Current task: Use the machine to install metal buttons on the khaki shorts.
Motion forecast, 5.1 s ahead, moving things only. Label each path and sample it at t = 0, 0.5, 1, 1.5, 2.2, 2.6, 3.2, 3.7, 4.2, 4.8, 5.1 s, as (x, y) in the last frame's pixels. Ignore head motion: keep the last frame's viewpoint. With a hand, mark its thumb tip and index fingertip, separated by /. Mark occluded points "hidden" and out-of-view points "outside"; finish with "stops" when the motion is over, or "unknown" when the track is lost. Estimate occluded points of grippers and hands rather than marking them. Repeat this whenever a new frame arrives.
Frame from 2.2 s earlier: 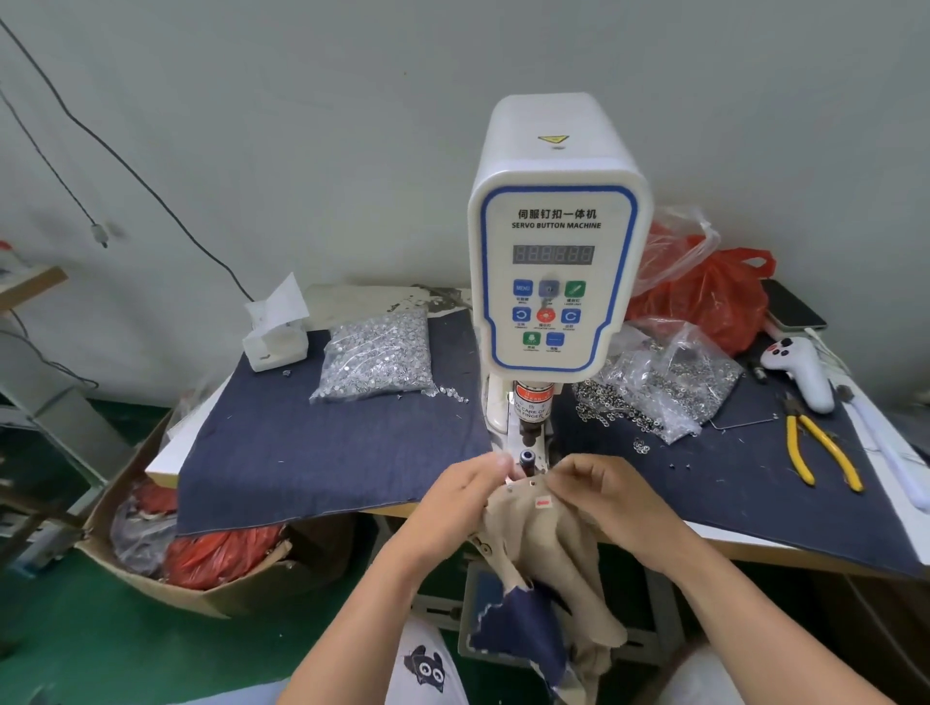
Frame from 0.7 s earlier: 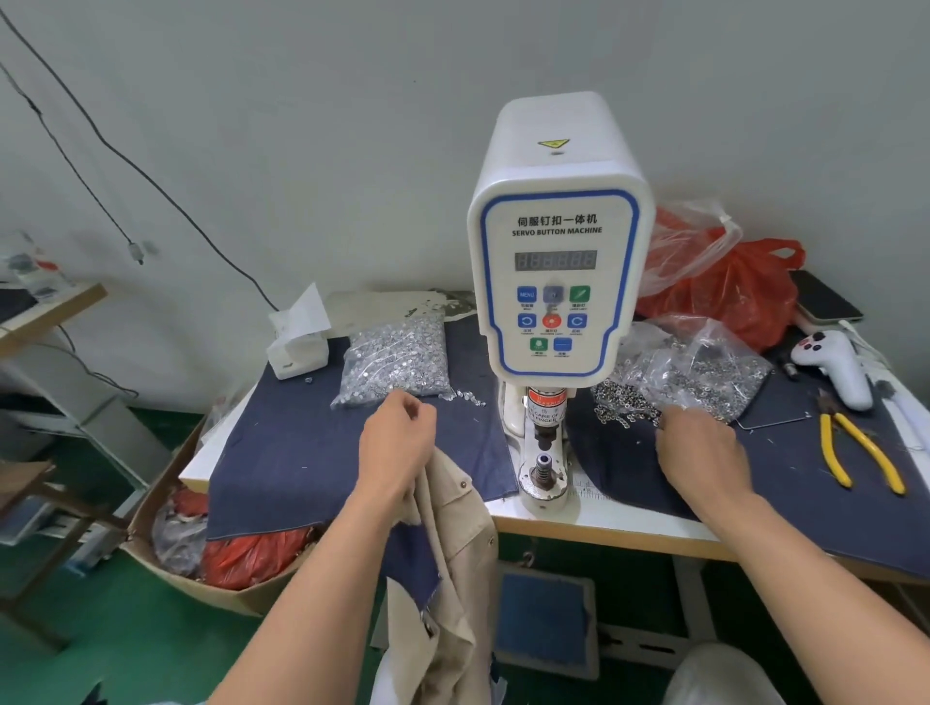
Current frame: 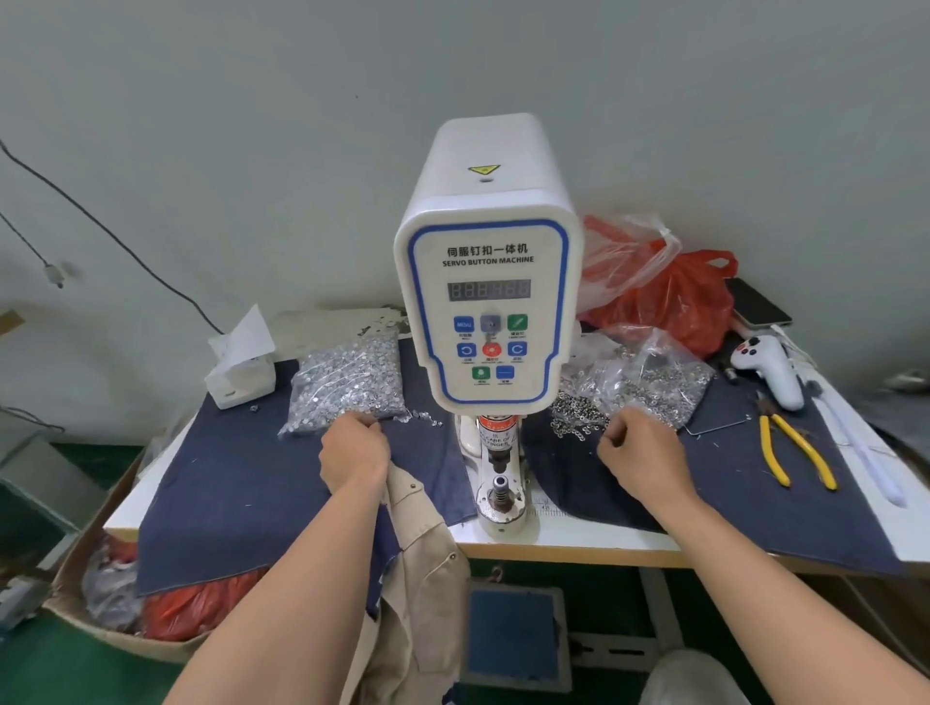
khaki shorts: (417, 589) (408, 601) (439, 630) (449, 633) (467, 637) (481, 639) (490, 633) (493, 632) (505, 658) (523, 673) (524, 641)
left hand: (371, 424)/(375, 419) (400, 452)/(411, 452) (434, 471)/(441, 470) (452, 476)/(459, 473) (465, 475)/(472, 475) (485, 468)/(491, 465) (498, 470)/(501, 474) (491, 470)/(495, 466) (444, 498)/(459, 485) (500, 560)/(485, 567) (468, 508)/(443, 545)
right hand: (611, 445)/(612, 449) (603, 429)/(594, 439) (531, 472)/(533, 463) (508, 483)/(509, 480) (501, 476)/(496, 482) (538, 467)/(529, 469) (595, 464)/(574, 467) (594, 465)/(573, 468) (487, 578)/(489, 546) (505, 572)/(512, 571) (519, 540)/(534, 559)

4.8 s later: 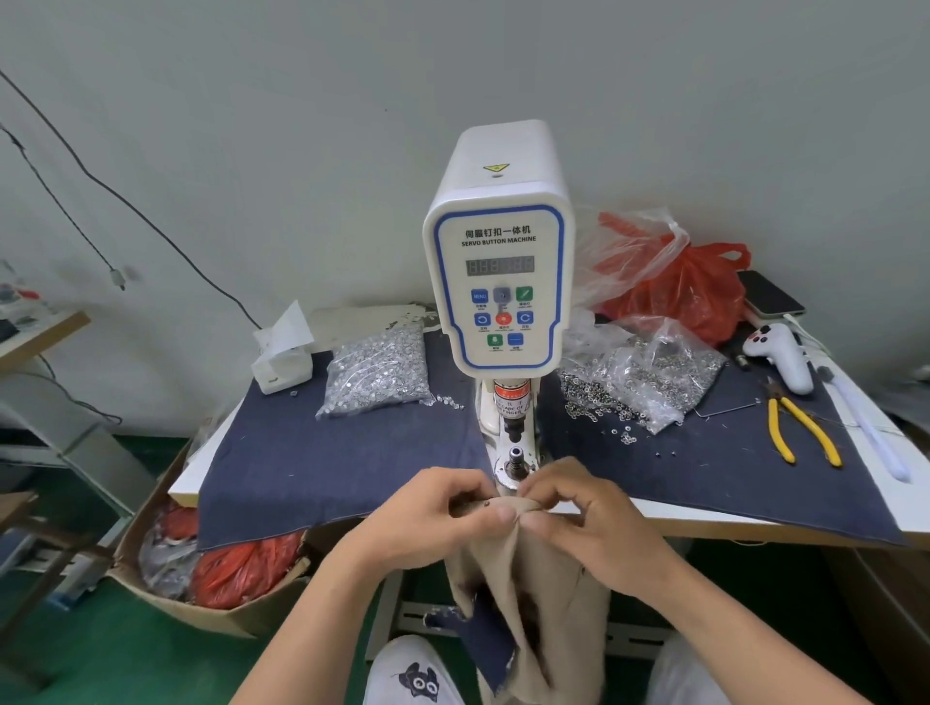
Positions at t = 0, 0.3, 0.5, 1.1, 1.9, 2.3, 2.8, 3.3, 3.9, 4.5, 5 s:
khaki shorts: (533, 603) (535, 581) (557, 560) (553, 549) (549, 543) (548, 542) (548, 564) (510, 587) (541, 596) (538, 588) (540, 567)
left hand: (513, 508)/(500, 517) (486, 466)/(464, 498) (485, 441)/(476, 474) (473, 442)/(476, 472) (476, 447)/(478, 480) (475, 449)/(473, 484) (513, 466)/(509, 500) (439, 477)/(415, 501) (502, 480)/(522, 482) (489, 506)/(529, 486) (500, 468)/(489, 505)
right hand: (518, 521)/(524, 518) (531, 498)/(545, 514) (542, 458)/(539, 465) (548, 445)/(541, 446) (550, 448)/(544, 451) (549, 449)/(542, 452) (535, 474)/(525, 467) (564, 496)/(562, 509) (531, 536)/(530, 511) (544, 504)/(556, 504) (538, 481)/(547, 482)

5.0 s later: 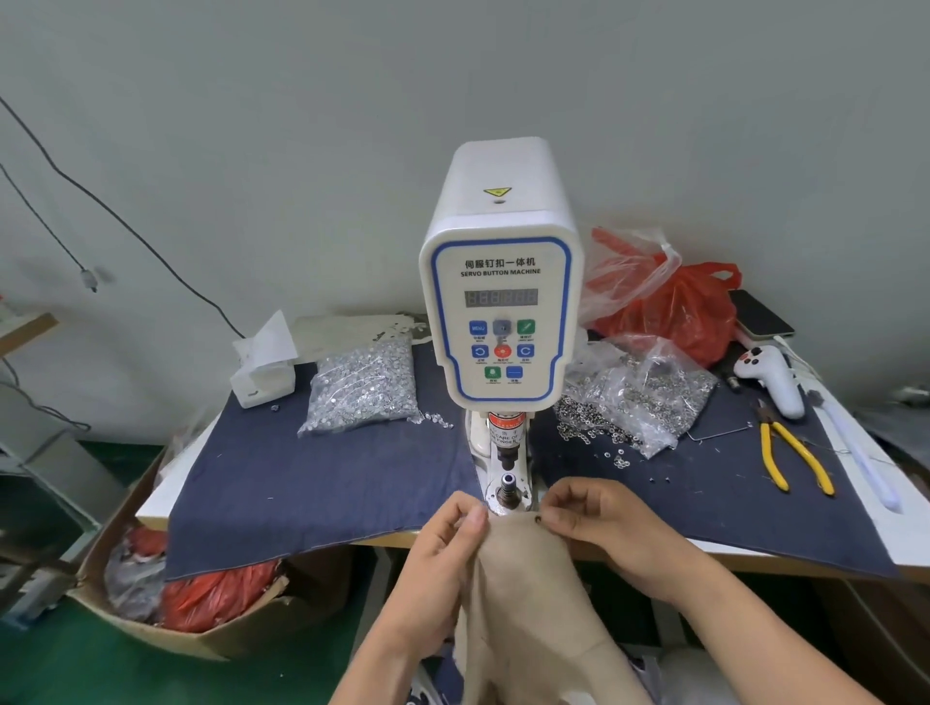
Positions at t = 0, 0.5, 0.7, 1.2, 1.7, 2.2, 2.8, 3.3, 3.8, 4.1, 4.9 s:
khaki shorts: (535, 611) (523, 593) (517, 603) (415, 568) (416, 558) (407, 544) (394, 542) (392, 542) (391, 545) (391, 549) (422, 596)
left hand: (494, 503)/(481, 539) (497, 505)/(509, 528) (498, 498)/(502, 532) (419, 435)/(424, 435) (437, 414)/(414, 399) (377, 404)/(387, 404) (386, 411)/(389, 398) (385, 412)/(389, 398) (384, 412)/(391, 403) (373, 425)/(384, 421) (415, 473)/(422, 480)
right hand: (533, 517)/(542, 517) (519, 508)/(526, 516) (532, 496)/(536, 499) (590, 425)/(595, 440) (588, 423)/(592, 430) (591, 425)/(593, 433) (589, 425)/(593, 433) (591, 425)/(593, 434) (591, 423)/(593, 429) (589, 423)/(581, 417) (532, 453)/(527, 460)

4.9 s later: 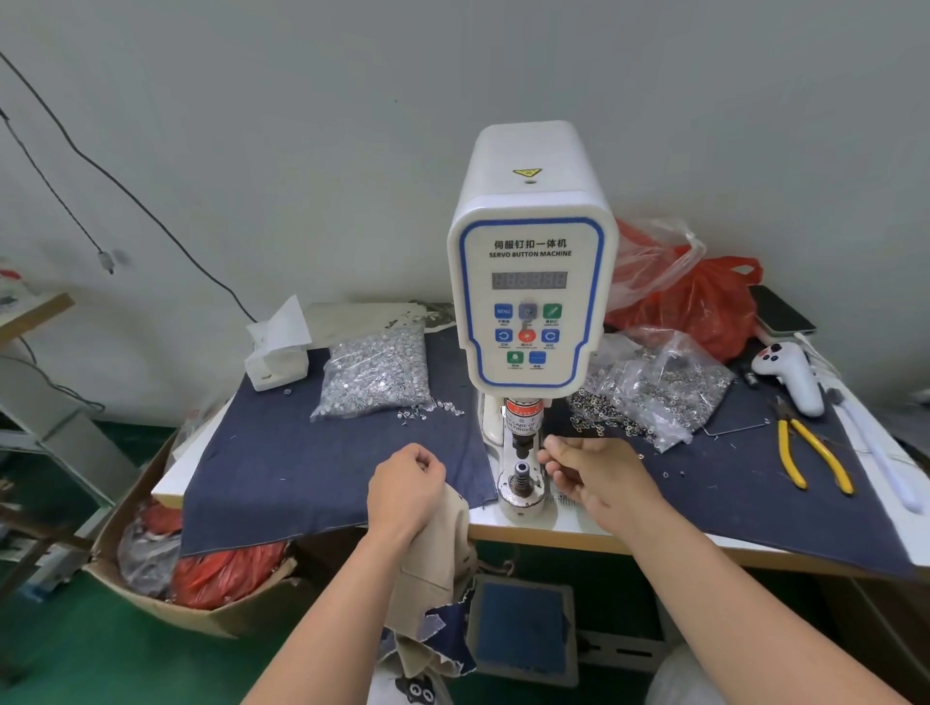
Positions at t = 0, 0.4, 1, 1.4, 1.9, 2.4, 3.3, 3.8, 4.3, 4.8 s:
khaki shorts: (433, 581) (435, 588) (434, 585) (430, 574) (425, 563) (424, 562) (438, 596) (511, 614) (483, 607) (480, 616)
left hand: (428, 460)/(434, 467) (428, 460)/(434, 466) (428, 461)/(434, 466) (408, 444)/(412, 443) (410, 417)/(402, 427) (414, 417)/(405, 424) (484, 467)/(484, 477) (528, 478)/(530, 492) (472, 461)/(488, 481) (465, 474)/(484, 500)
right hand: (546, 443)/(541, 450) (532, 454)/(530, 467) (525, 460)/(516, 468) (534, 458)/(521, 465) (602, 442)/(583, 452) (601, 443)/(582, 455) (566, 449)/(556, 461) (525, 482)/(522, 487) (531, 456)/(533, 465) (522, 456)/(530, 460)

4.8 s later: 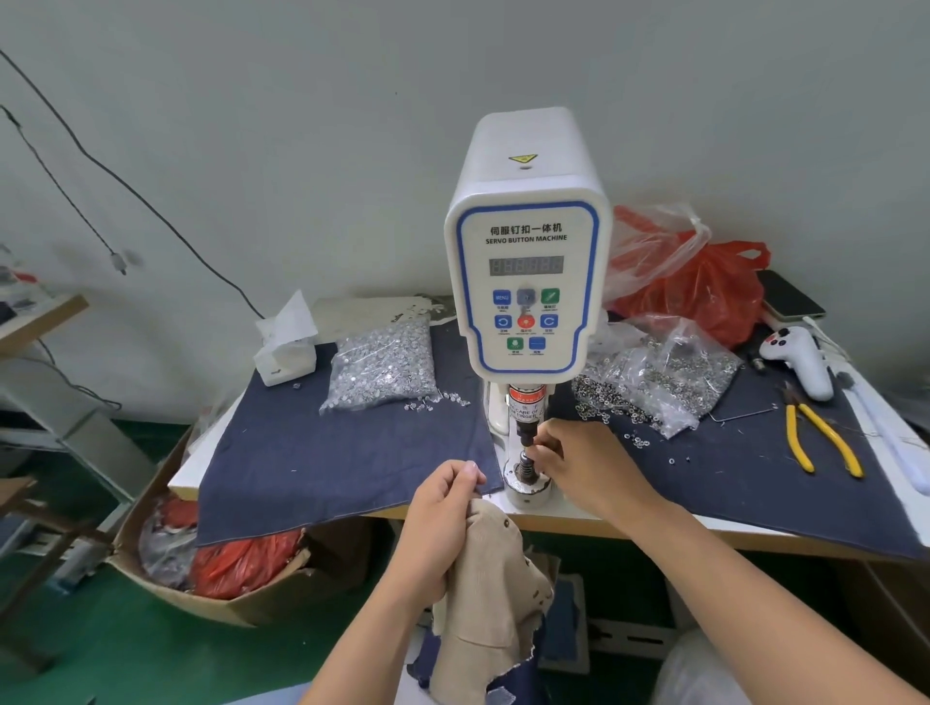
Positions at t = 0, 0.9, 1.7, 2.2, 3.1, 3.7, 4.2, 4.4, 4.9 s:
khaki shorts: (487, 599) (494, 603) (563, 606) (540, 558) (537, 559) (536, 559) (537, 561) (540, 565) (533, 592)
left hand: (470, 462)/(489, 487) (477, 452)/(496, 479) (522, 513)/(521, 513) (498, 449)/(497, 479) (485, 451)/(484, 451) (481, 447)/(483, 448) (485, 450)/(491, 454) (502, 451)/(514, 486) (497, 504)/(487, 538)
right hand: (526, 444)/(534, 447) (541, 451)/(541, 450) (548, 511)/(565, 529) (558, 451)/(578, 473) (556, 452)/(568, 471) (555, 453)/(565, 472) (555, 455)/(563, 472) (545, 465)/(557, 482) (528, 514)/(548, 530)

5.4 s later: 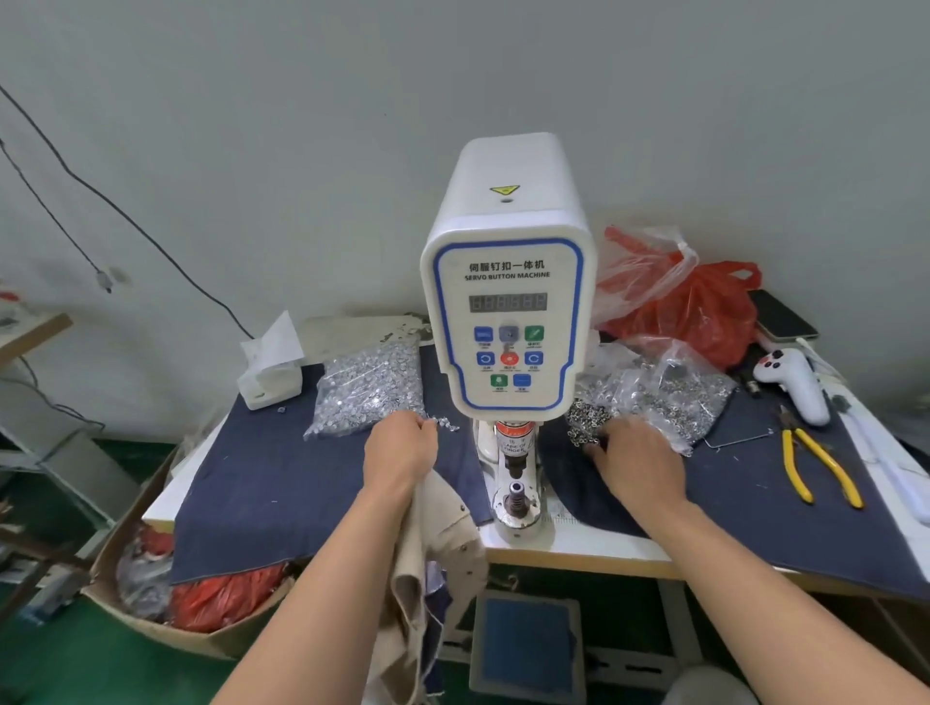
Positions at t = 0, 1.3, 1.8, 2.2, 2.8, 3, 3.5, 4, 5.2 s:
khaki shorts: (432, 574) (444, 570) (442, 570) (443, 569) (431, 578) (442, 592) (488, 632) (499, 630) (487, 618)
left hand: (423, 424)/(423, 446) (410, 426)/(410, 428) (405, 429)/(409, 425) (407, 425)/(410, 421) (419, 428)/(426, 429) (426, 447)/(432, 443) (496, 477)/(501, 476) (514, 479)/(516, 480) (487, 475)/(497, 459)
right hand: (590, 438)/(606, 446) (563, 442)/(564, 450) (520, 462)/(520, 472) (516, 473)/(515, 482) (515, 473)/(509, 483) (515, 471)/(509, 484) (521, 476)/(517, 480) (593, 481)/(570, 489) (583, 482)/(565, 492)

